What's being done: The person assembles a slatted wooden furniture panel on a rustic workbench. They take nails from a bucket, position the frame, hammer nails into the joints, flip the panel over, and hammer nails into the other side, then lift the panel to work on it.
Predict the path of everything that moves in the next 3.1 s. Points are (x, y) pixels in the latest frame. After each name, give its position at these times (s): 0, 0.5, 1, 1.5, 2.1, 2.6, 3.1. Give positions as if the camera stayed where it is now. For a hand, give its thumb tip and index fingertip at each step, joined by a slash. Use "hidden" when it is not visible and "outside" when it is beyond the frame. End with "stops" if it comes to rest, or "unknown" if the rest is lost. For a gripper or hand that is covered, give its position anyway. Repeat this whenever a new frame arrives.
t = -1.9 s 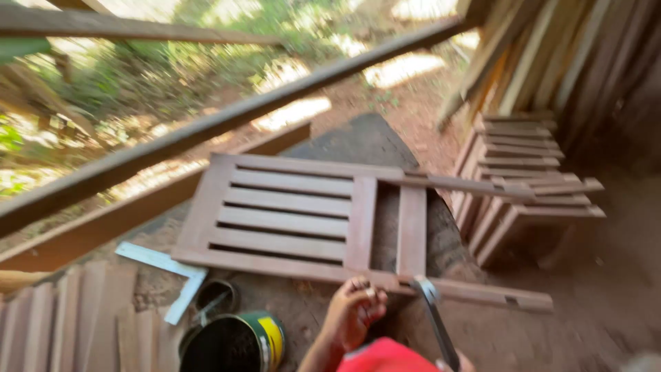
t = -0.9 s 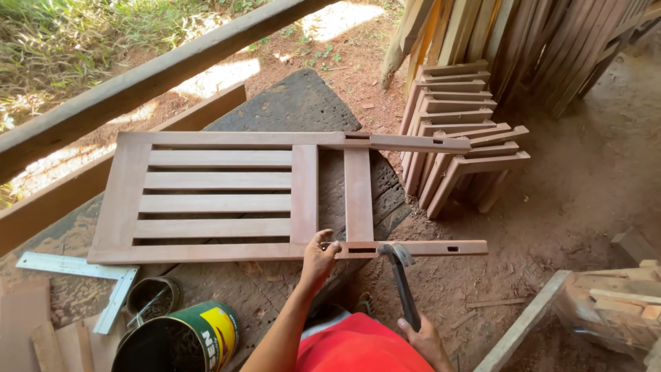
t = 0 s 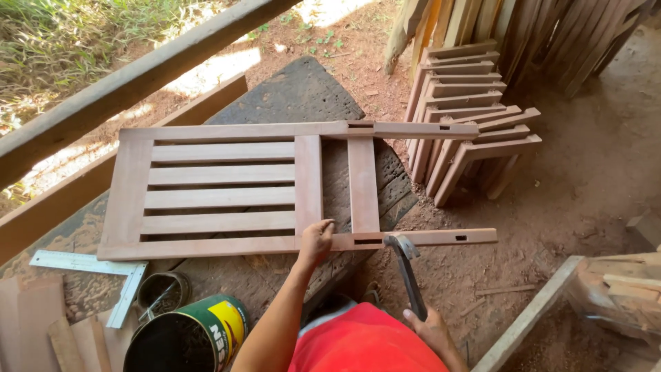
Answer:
left hand: (333, 233)/(338, 228) (334, 215)/(333, 217) (338, 207)/(330, 214) (347, 223)/(352, 220) (357, 235)/(357, 232) stops
right hand: (406, 314)/(407, 314) (408, 317)/(409, 314) (409, 313)/(410, 310) (411, 311)/(412, 309) (411, 318)/(412, 316) (409, 320)/(413, 326) (409, 313)/(410, 318)

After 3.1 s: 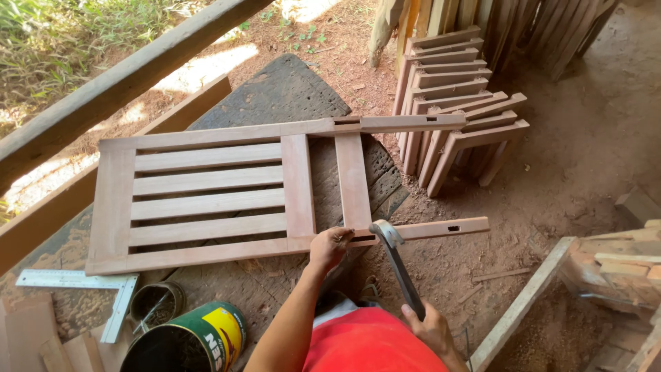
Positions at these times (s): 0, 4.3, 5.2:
claw hammer: (401, 269) (411, 280) (398, 267)
left hand: (350, 237)/(350, 233) (106, 330)/(106, 327) (327, 216)/(328, 205)

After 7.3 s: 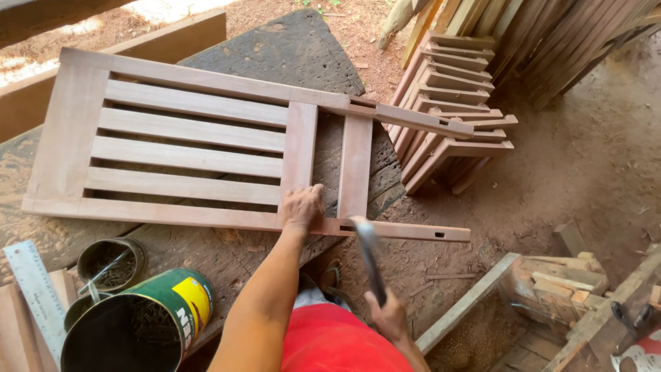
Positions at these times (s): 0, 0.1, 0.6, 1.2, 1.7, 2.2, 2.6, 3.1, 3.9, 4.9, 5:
claw hammer: (373, 266) (378, 258) (372, 264) (396, 264) (498, 334) (458, 288) (373, 255) (368, 261) (370, 270) (384, 272) (383, 273)
left hand: (315, 193)/(316, 190) (313, 195)/(317, 190) (312, 192)/(315, 192) (311, 190)/(314, 192) (312, 191)/(314, 189) (308, 189)/(313, 187) (309, 188)/(312, 187) (310, 188)/(313, 187) (302, 260)/(298, 247) (357, 225)/(357, 220) (357, 225)/(356, 221)
right hand: (367, 296)/(369, 296) (373, 293)/(373, 298) (366, 296)/(368, 300) (378, 294)/(380, 299) (457, 308)/(460, 303) (404, 293)/(399, 298) (368, 288)/(370, 288) (365, 293)/(369, 301) (368, 300)/(369, 312) (378, 303)/(379, 315) (378, 304)/(376, 310)

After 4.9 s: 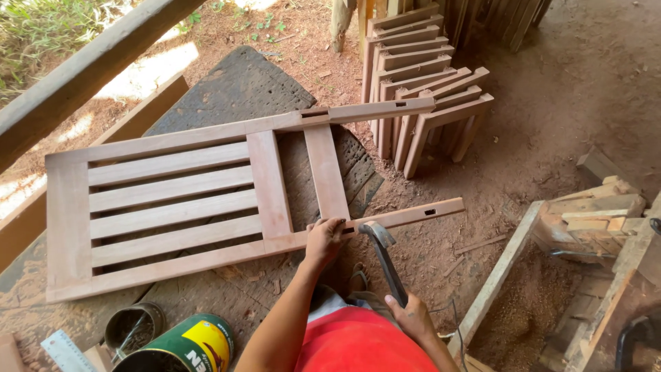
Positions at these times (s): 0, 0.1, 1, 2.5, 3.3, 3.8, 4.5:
slatted wooden chair-back frame: (225, 194) (225, 194) (225, 194) (217, 180) stops
claw hammer: (387, 265) (387, 265) (385, 263) (395, 231) (365, 231) (491, 287) (522, 276)
left hand: (344, 228)/(343, 223) (344, 228)/(343, 224) (347, 236)/(347, 225) (317, 210)/(313, 202) (313, 211)/(313, 202) stops
right hand: (389, 296)/(394, 307) (390, 296)/(391, 303) (387, 294)/(392, 300) (381, 266)/(381, 269) (370, 262)/(375, 265) (420, 268)/(416, 259) (507, 292)/(495, 249)

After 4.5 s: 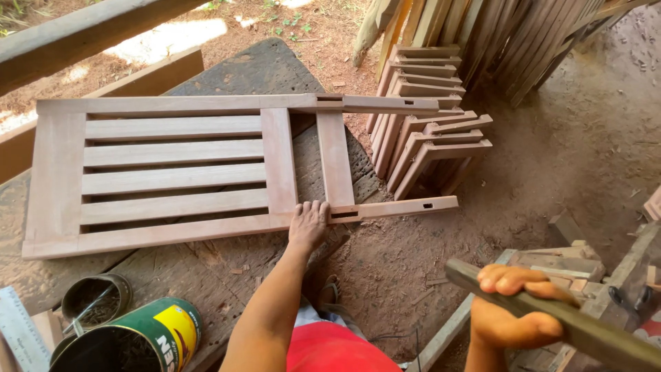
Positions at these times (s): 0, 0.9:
right hand: (554, 336)/(537, 291) (530, 321)/(513, 281)

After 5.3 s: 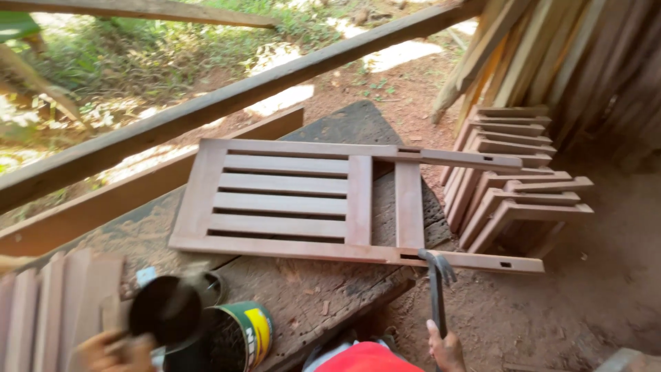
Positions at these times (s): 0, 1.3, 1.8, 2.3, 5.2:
slatted wooden chair-back frame: (318, 202) (317, 203) (308, 210) (310, 222) (325, 223)
claw hammer: (438, 295) (439, 293) (454, 295) (469, 297) hidden
small round nail tin: (165, 310) (284, 296) (284, 296) (284, 296) (202, 263)
left hand: (169, 341)/(154, 325) (383, 281)/(375, 267) (377, 270)/(378, 258) (377, 303)/(376, 283) (183, 265)/(184, 259)

